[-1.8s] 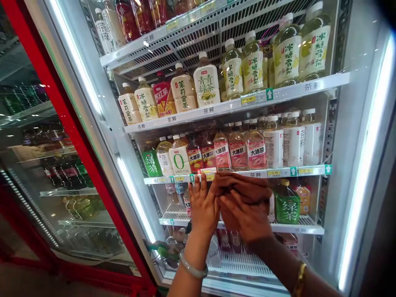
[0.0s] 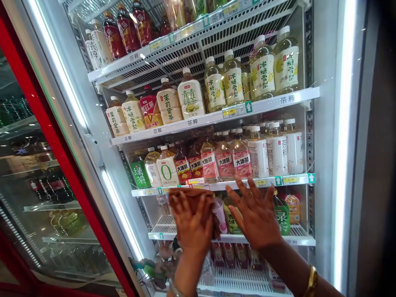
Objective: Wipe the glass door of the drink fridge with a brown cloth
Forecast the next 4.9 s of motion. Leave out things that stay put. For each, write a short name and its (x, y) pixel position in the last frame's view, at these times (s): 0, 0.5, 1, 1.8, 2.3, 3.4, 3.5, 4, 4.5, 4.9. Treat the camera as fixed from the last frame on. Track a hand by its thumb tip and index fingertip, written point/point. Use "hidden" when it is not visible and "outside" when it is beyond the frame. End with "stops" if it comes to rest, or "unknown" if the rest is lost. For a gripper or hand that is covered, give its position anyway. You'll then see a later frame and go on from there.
brown cloth: (192, 208) (248, 191) (252, 164) (273, 192) (245, 164) (227, 199) (226, 194) (275, 224) (252, 198) (186, 210)
left hand: (205, 209)/(202, 192) (264, 202)/(262, 178) (272, 178)/(271, 152) (291, 205)/(294, 182) (264, 176)/(264, 153) (236, 203)/(238, 185) (233, 199)/(234, 181) (290, 238)/(293, 219) (266, 208)/(260, 185) (198, 217)/(191, 201)
right hand: (231, 202)/(227, 184) (269, 201)/(261, 179) (273, 176)/(269, 154) (293, 204)/(290, 181) (275, 177)/(269, 158) (256, 200)/(246, 186) (253, 196)/(244, 181) (299, 234)/(285, 219) (261, 207)/(263, 186) (202, 217)/(195, 204)

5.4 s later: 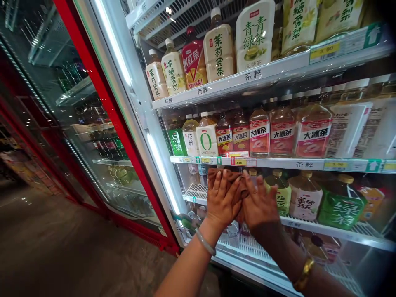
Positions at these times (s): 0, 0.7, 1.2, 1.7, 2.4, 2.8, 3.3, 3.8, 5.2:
brown cloth: (228, 186) (199, 168) (177, 144) (202, 174) (257, 173) outside (388, 158) outside outside
left hand: (239, 197)/(239, 179) (211, 177)/(209, 159) (186, 149)/(178, 129) (211, 177)/(207, 162) (268, 181)/(271, 160) outside outside outside outside
right hand: (246, 199)/(236, 185) (216, 179)/(209, 169) (188, 148)/(183, 132) (216, 181)/(209, 165) (280, 185)/(266, 173) outside outside/(391, 164) unknown

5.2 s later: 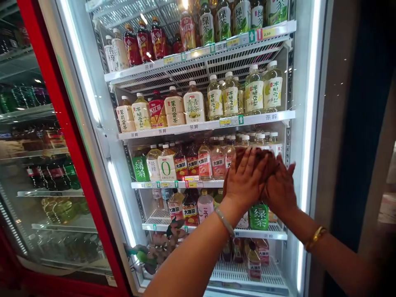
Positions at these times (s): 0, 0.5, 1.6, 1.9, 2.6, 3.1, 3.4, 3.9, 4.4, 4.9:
brown cloth: (252, 168) (210, 136) (199, 170) (152, 168) (162, 189) (194, 178) (192, 184) (239, 194) (264, 191) (243, 214)
left hand: (265, 178)/(265, 154) (222, 143)/(219, 121) (206, 180)/(204, 157) (162, 172)/(158, 152) (170, 191)/(167, 172) (203, 187)/(201, 167) (202, 190)/(200, 171) (250, 203)/(250, 182) (279, 208)/(278, 184) (257, 224)/(256, 205)
right hand: (261, 176)/(261, 157) (225, 144)/(220, 140) (207, 179)/(206, 173) (162, 173)/(157, 159) (173, 193)/(169, 181) (206, 187)/(202, 173) (207, 190)/(201, 179) (255, 202)/(248, 193) (282, 206)/(275, 191) (260, 224)/(257, 207)

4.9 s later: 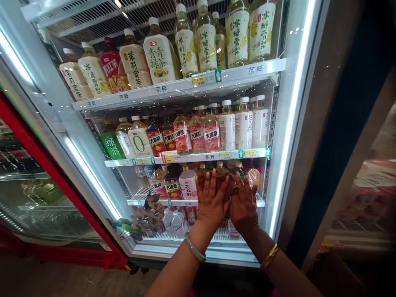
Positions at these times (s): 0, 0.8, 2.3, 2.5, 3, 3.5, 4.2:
brown cloth: (216, 186) (184, 181) (161, 196) (164, 197) (163, 195) (154, 199) (173, 198)
left hand: (230, 195)/(229, 176) (192, 193)/(193, 177) (162, 207)/(156, 192) (164, 202)/(159, 185) (147, 209)/(157, 189) (132, 209)/(134, 190) (159, 204)/(156, 187)
right hand: (233, 195)/(230, 179) (201, 193)/(198, 179) (158, 217)/(151, 204) (169, 210)/(160, 198) (161, 205)/(162, 192) (155, 209)/(152, 197) (174, 210)/(172, 198)

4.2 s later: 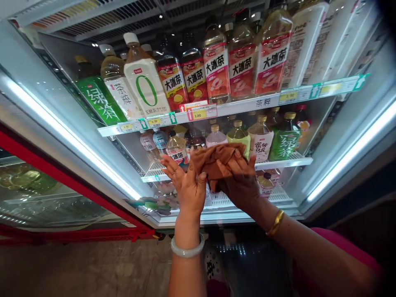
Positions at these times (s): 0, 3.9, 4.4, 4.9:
brown cloth: (218, 163) (326, 155) (272, 173) (271, 170)
left hand: (204, 171)/(191, 150) (272, 171)/(286, 152) (248, 178)/(256, 161) (264, 174)/(268, 156)
right hand: (220, 177)/(217, 162) (303, 173)/(312, 151) (266, 188)/(264, 178) unknown

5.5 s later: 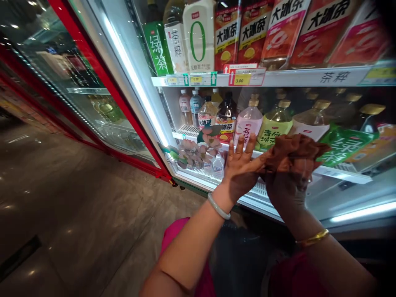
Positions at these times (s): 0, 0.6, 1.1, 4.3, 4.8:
brown cloth: (295, 154) (262, 163) (307, 164) outside hidden
left hand: (260, 166)/(268, 148) (242, 166)/(250, 151) (275, 162)/(296, 145) (324, 142)/(351, 115) (324, 136)/outside
right hand: (264, 168)/(275, 154) (254, 177)/(254, 167) (286, 178)/(295, 165) (362, 155)/outside unknown

